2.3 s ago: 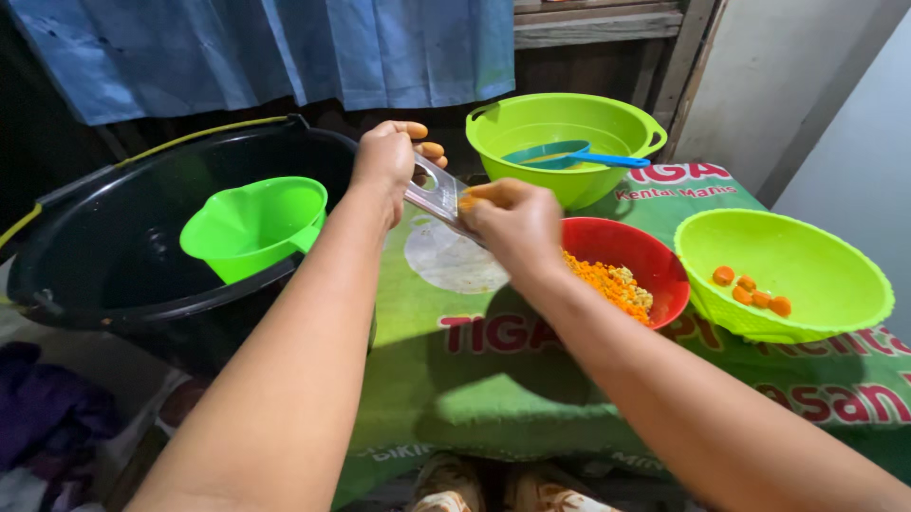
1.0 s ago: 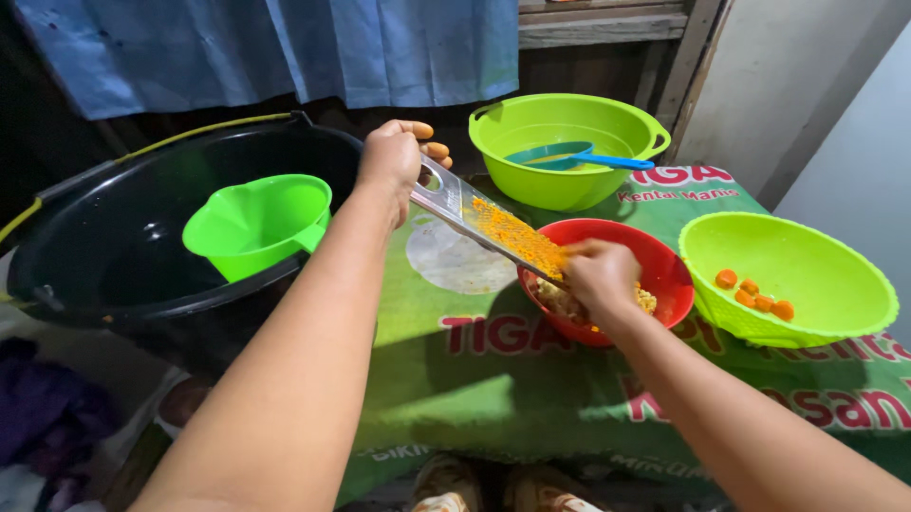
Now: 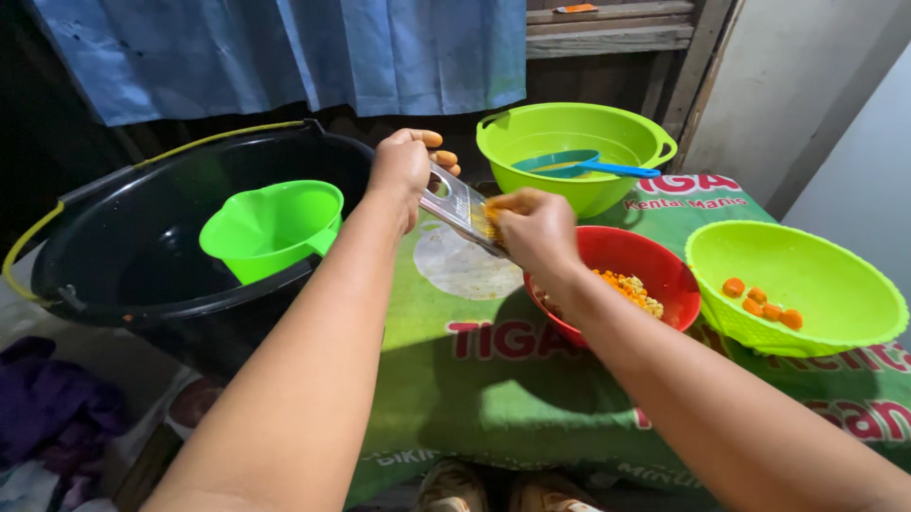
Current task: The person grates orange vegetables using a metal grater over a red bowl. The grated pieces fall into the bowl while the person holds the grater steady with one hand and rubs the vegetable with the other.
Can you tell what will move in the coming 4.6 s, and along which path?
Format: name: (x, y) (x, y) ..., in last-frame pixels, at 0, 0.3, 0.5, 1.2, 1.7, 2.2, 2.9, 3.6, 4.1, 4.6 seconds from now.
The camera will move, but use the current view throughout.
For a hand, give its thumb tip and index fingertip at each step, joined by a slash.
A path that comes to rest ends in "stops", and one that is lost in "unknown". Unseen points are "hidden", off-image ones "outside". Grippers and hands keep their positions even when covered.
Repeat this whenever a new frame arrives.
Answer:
metal grater: (470, 216) (505, 233) (507, 234) (492, 228) (486, 223) (485, 224) (505, 232) (514, 236) stops
orange vegetable piece: (491, 213) (592, 268) (574, 245) (516, 223) (509, 220) (512, 220) (569, 258) (580, 266) stops
right hand: (502, 217)/(493, 207) (594, 265)/(592, 261) (579, 249)/(579, 237) (533, 229)/(516, 216) (532, 228)/(513, 213) (532, 228)/(516, 216) (575, 260)/(565, 253) (590, 270)/(573, 262) (595, 270)/(573, 262) (583, 264)/(572, 258)

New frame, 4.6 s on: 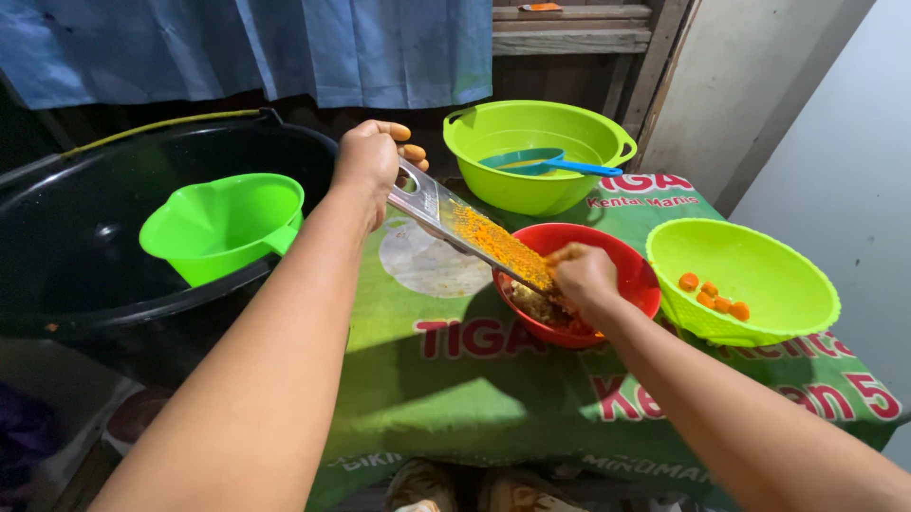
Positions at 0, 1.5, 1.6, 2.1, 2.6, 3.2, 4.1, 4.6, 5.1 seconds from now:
orange vegetable piece: (551, 267) (530, 253) (503, 239) (502, 236) (500, 240) (520, 252) (550, 267) (538, 260) (538, 260)
right hand: (552, 265)/(541, 259) (541, 265)/(527, 254) (526, 256)/(507, 242) (523, 246)/(501, 234) (520, 247)/(500, 233) (529, 253)/(517, 245) (556, 265)/(546, 258) (548, 264)/(538, 255) (551, 265)/(534, 252)

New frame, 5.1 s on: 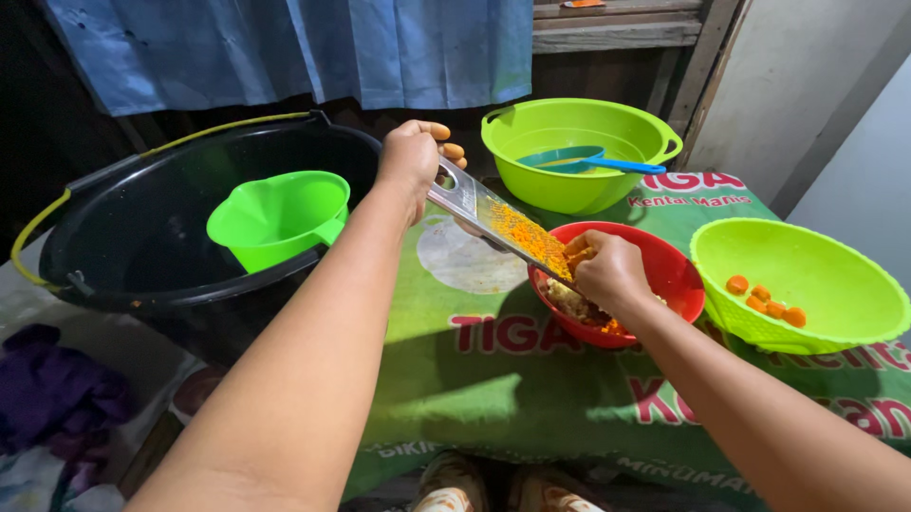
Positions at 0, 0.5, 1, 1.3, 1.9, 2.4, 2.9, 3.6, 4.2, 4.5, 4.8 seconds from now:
metal grater: (518, 232) (513, 229) (513, 231) (512, 230) (512, 230) (514, 229) (514, 229) (515, 230) (514, 229) (493, 218) (513, 229)
orange vegetable piece: (572, 257) (565, 250) (580, 248) (594, 272) (578, 262) hidden hidden hidden hidden hidden hidden
orange vegetable piece: (756, 303) (756, 303) (756, 303) (756, 303) (756, 303) (756, 303) (756, 303) (722, 237) (593, 267) (520, 224) (582, 261)
right hand: (585, 262)/(568, 249) (580, 261)/(568, 251) (580, 263)/(575, 248) (599, 271)/(590, 263) (580, 264)/(577, 257) (642, 303)/(624, 303) (746, 281)/(755, 277) (722, 247)/(721, 241) (589, 264)/(580, 258) (540, 232)/(524, 217) (589, 259)/(575, 253)

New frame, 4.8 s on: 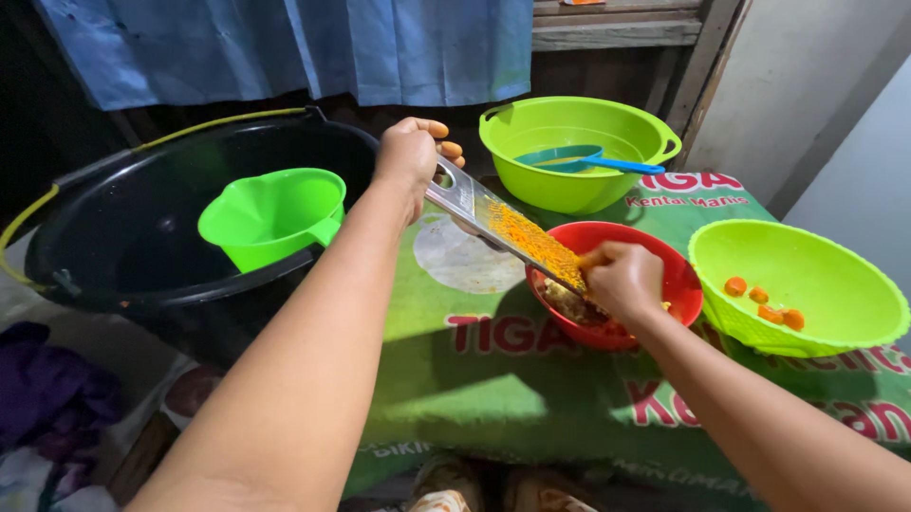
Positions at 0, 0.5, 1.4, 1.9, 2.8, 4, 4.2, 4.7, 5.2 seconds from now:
orange vegetable piece: (587, 265) (588, 262) (574, 251) (573, 251) (578, 258) (544, 236) (529, 228) (532, 230) (581, 258)
right hand: (592, 261)/(578, 255) (594, 261)/(585, 256) (585, 253)/(568, 246) (585, 253)/(567, 247) (586, 261)/(569, 252) (558, 234)/(546, 231) (544, 231)/(532, 220) (550, 228)/(536, 222) (597, 261)/(584, 255)

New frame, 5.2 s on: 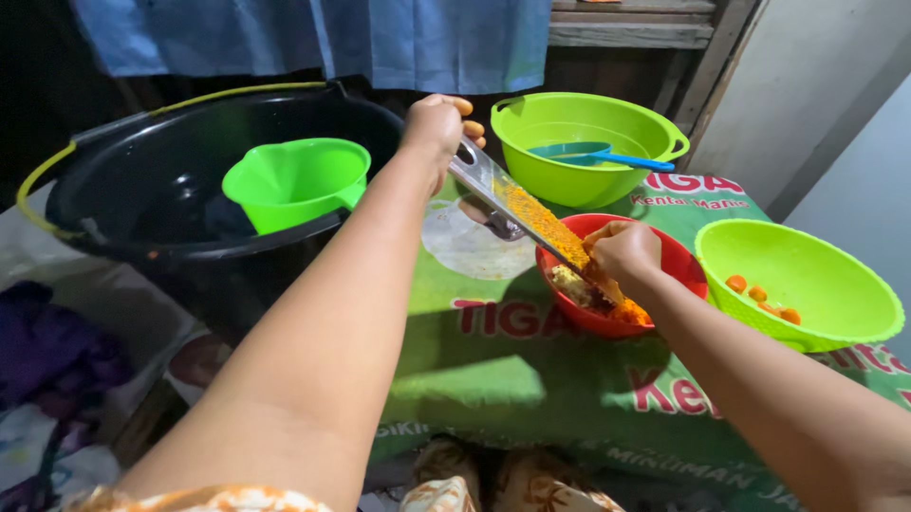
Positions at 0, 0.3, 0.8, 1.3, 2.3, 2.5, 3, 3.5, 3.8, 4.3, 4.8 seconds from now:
metal grater: (534, 216) (535, 215) (534, 218) (536, 221) (531, 218) (515, 206) (519, 208) (517, 203) (532, 212) (530, 220) (536, 219)
orange vegetable piece: (589, 243) (595, 242) (585, 224) (601, 257) (588, 242) (541, 203) (551, 210) (542, 208) (594, 240) (598, 255) (604, 250)
right hand: (602, 249)/(590, 243) (605, 249)/(592, 244) (584, 231)/(576, 214) (609, 250)/(587, 239) (588, 242)/(588, 242) (558, 215)/(543, 199) (568, 219)/(551, 203) (562, 219)/(550, 204) (593, 242)/(586, 230) (604, 257)/(590, 246) (606, 251)/(596, 241)

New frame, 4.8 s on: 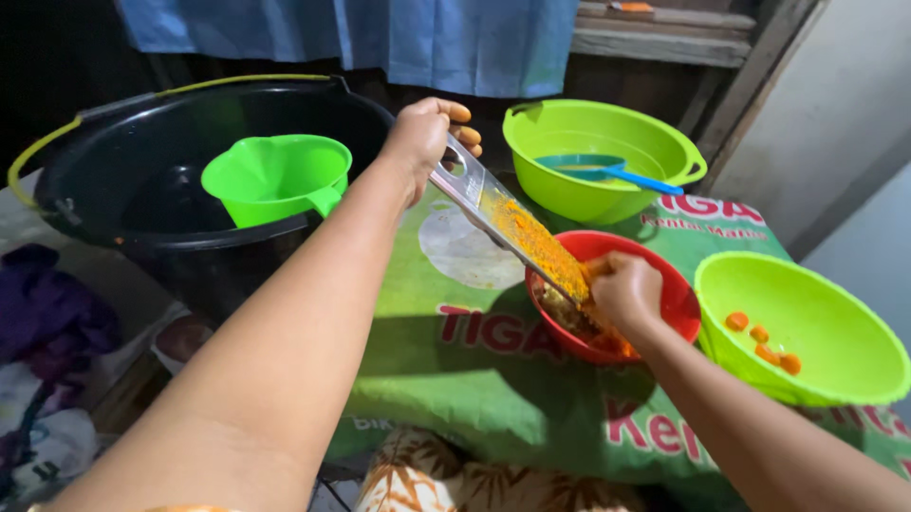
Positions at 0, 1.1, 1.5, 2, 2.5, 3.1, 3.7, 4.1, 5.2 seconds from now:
metal grater: (524, 235) (512, 218) (524, 232) (523, 230) (523, 236) (504, 231) (496, 230) (491, 224) (498, 233)
orange vegetable piece: (591, 273) (538, 225) (577, 263) (616, 246) (611, 246) (538, 239) (527, 240) (519, 239) (555, 272)
red bowl: (613, 296) (613, 296) (613, 296) (607, 296) (595, 300) (578, 311) stops
left hand: (443, 125)/(466, 116) (446, 124)/(468, 113) (445, 124)/(465, 115) (444, 123)/(465, 113) (452, 106)/(465, 109) (433, 92)/(448, 93) (425, 108)/(444, 101) stops
right hand: (592, 274)/(583, 263) (551, 239)/(539, 225) (580, 267)/(573, 262) (618, 251)/(618, 244) (622, 252)/(613, 241) (558, 248)/(539, 230) (546, 252)/(532, 230) (542, 253)/(528, 234) (564, 282)/(550, 265)

